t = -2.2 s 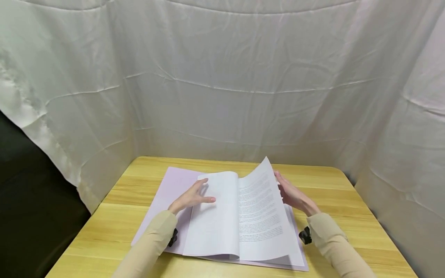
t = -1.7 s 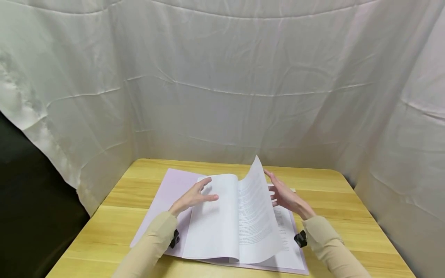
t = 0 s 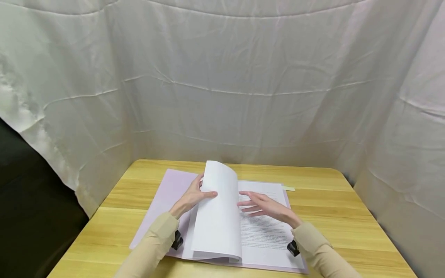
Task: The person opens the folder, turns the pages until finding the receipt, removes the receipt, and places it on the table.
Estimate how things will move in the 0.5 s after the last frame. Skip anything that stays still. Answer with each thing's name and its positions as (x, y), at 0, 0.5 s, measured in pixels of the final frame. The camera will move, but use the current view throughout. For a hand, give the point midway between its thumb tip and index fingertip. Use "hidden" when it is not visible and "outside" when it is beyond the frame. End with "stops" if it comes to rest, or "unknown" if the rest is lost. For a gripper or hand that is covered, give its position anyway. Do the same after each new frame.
right hand: (246, 195) (258, 201)

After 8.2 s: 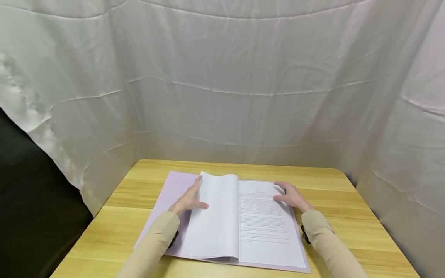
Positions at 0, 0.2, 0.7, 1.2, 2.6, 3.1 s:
right hand: (275, 191) (275, 189) (276, 189) (276, 189) (280, 180) (281, 178)

